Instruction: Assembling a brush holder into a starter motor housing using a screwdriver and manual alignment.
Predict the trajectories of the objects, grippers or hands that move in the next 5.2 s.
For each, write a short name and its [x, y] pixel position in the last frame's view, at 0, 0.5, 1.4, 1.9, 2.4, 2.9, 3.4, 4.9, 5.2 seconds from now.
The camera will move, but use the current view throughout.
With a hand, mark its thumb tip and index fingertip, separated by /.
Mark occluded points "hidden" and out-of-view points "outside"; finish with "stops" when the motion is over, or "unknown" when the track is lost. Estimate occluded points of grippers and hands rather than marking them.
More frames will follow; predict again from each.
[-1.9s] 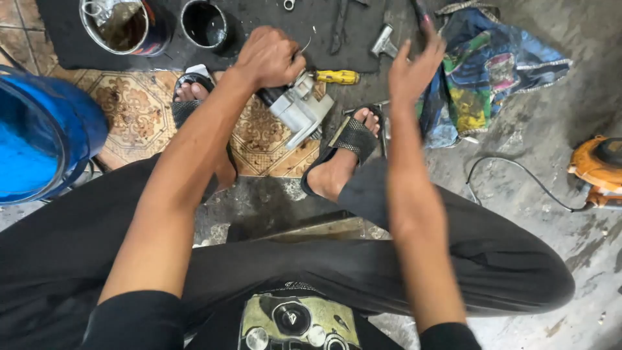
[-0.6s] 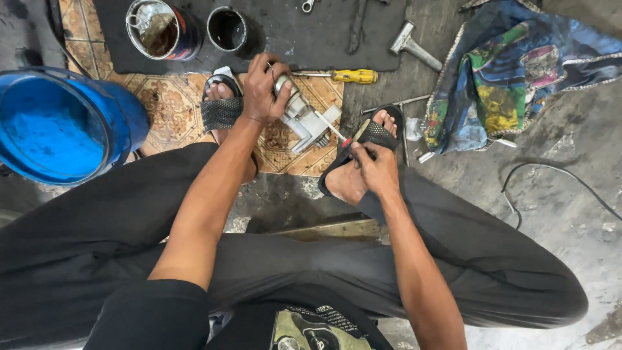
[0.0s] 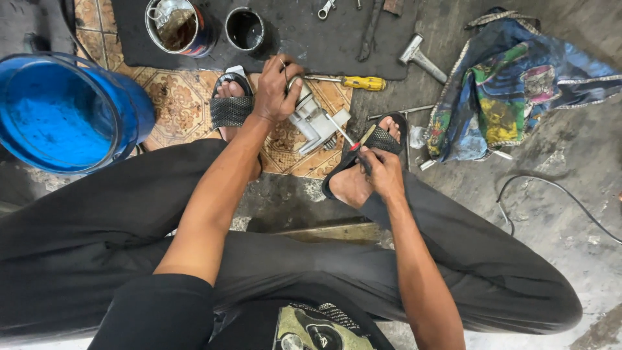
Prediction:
left hand: [302, 82]/[303, 74] [300, 82]/[301, 74] [309, 101]/[301, 80] [305, 125]/[316, 95] [308, 113]/[322, 91] [308, 122]/[316, 96] [293, 112]/[317, 85] [288, 98]/[317, 78] [289, 97]/[319, 77]
right hand: [365, 150]/[360, 162] [364, 149]/[358, 163] [358, 158]/[352, 161] [362, 145]/[357, 160] [524, 106]/[510, 93] [359, 149]/[358, 156] [367, 158]/[362, 153] [367, 156]/[374, 143] [363, 156]/[360, 149]

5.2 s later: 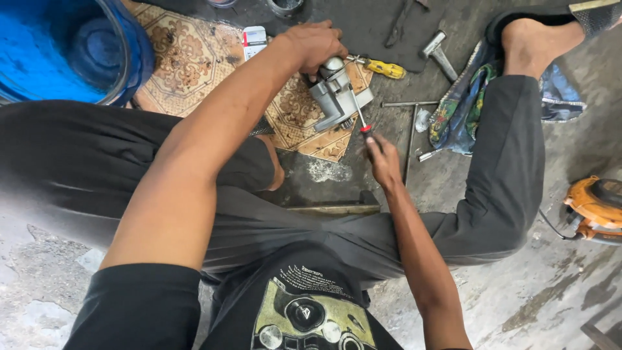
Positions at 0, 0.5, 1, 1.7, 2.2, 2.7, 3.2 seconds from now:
red and black handled screwdriver: [365, 128] [369, 125] [369, 128] [369, 128] [371, 131] [379, 132] [387, 133]
left hand: [307, 70]/[341, 57] [307, 70]/[340, 56] [310, 73]/[341, 54] [307, 75]/[340, 56] [309, 75]/[336, 60] [313, 78]/[341, 60] [320, 83]/[345, 62]
right hand: [371, 141]/[365, 135] [367, 139]/[376, 133] [370, 136]/[364, 141] [365, 138]/[376, 134] [365, 140]/[379, 136] [339, 117]/[368, 88] [338, 95]/[352, 70]

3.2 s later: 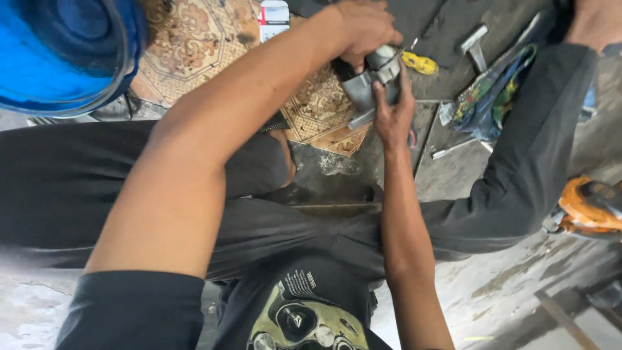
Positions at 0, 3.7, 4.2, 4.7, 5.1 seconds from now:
silver and black starter motor: [370, 81] [380, 65] [387, 78] [373, 77] [371, 94]
right hand: [375, 87]/[397, 60] [389, 65]/[415, 44] [391, 80]/[415, 54] [378, 84]/[403, 59] [365, 106]/[389, 98]

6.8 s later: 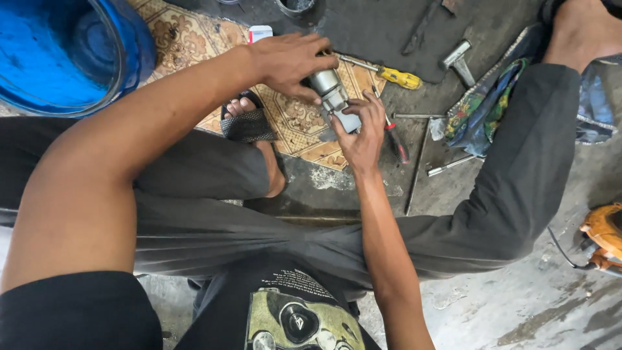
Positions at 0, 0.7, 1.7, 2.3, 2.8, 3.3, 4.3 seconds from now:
silver and black starter motor: [334, 99] [336, 95] [357, 85] [359, 87] [357, 90] [355, 89] [356, 105]
left hand: [314, 102]/[328, 63] [323, 79]/[333, 56] unknown
right hand: [333, 120]/[345, 115] [336, 111]/[351, 90] [362, 86]/[385, 67] [365, 85]/[383, 69] [365, 86]/[380, 71] [355, 104]/[379, 78] [349, 110]/[367, 87]

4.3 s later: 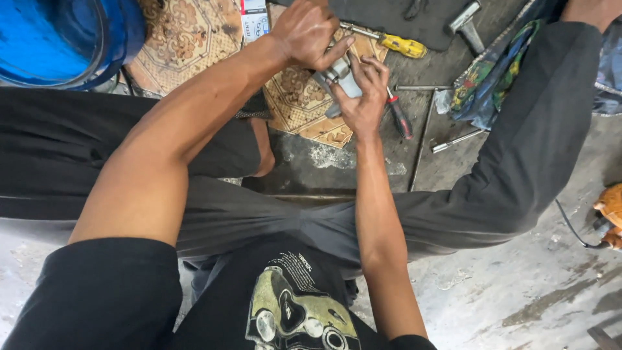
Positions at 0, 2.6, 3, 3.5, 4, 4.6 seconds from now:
silver and black starter motor: [338, 78] [354, 70] [348, 75] stops
red and black handled screwdriver: [395, 102] [398, 98] [413, 111] [393, 114] stops
left hand: [349, 39]/[325, 35] [387, 49]/[363, 29] [373, 46]/[343, 16] [371, 39]/[337, 18] [366, 43]/[332, 25] [366, 40]/[331, 23]
right hand: [331, 84]/[349, 58] [404, 96]/[416, 90] [414, 130]/[423, 120] [395, 127]/[405, 120] stops

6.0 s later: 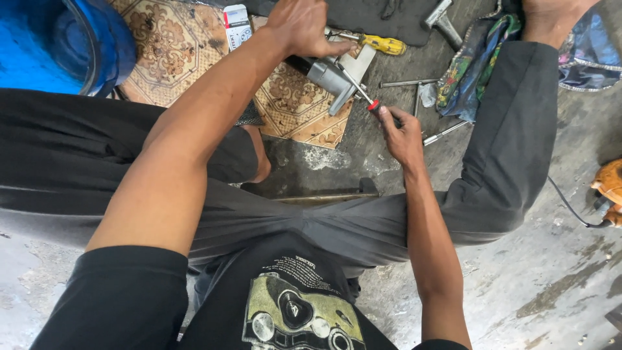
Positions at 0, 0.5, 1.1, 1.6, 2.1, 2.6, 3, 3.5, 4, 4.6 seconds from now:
red and black handled screwdriver: [373, 105] [373, 100] [383, 91] [382, 90] [383, 90] [384, 90] [382, 93] [376, 94] [374, 99] [373, 106]
left hand: [350, 46]/[311, 19] [349, 45]/[317, 13] [351, 44]/[323, 14] [352, 40]/[320, 14] [355, 29]/[310, 33] [355, 34]/[314, 30] [355, 33]/[306, 28] [355, 35]/[304, 32] [358, 42]/[313, 29] [349, 62]/[319, 32]
right hand: [382, 111]/[376, 113] [380, 123]/[394, 98] [417, 101]/[407, 102] [405, 110]/[411, 100] [398, 113]/[408, 99] [397, 111]/[411, 97] [400, 111]/[408, 102] [397, 109]/[399, 109] [400, 101]/[395, 103] [389, 113]/[388, 115]

